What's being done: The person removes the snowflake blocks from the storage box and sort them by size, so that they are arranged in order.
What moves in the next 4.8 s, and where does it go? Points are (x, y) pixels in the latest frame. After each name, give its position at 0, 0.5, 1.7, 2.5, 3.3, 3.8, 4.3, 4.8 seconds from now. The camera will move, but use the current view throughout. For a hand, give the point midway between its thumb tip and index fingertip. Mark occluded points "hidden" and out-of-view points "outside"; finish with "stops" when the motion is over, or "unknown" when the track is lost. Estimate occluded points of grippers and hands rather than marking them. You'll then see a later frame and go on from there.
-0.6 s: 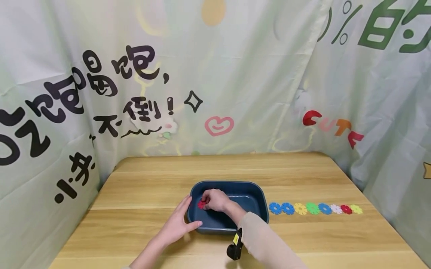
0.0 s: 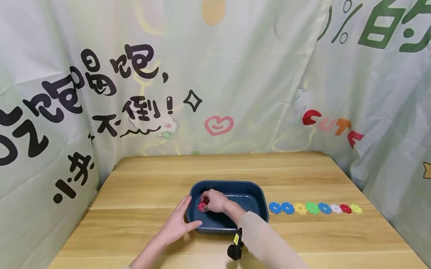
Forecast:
red snowflake block: (202, 206) (204, 203) (218, 191) (277, 181) (347, 188) (363, 199) (368, 208) (369, 210)
right hand: (205, 209) (207, 205) (222, 191) (282, 182) (356, 189) (373, 200) (381, 210) (376, 213)

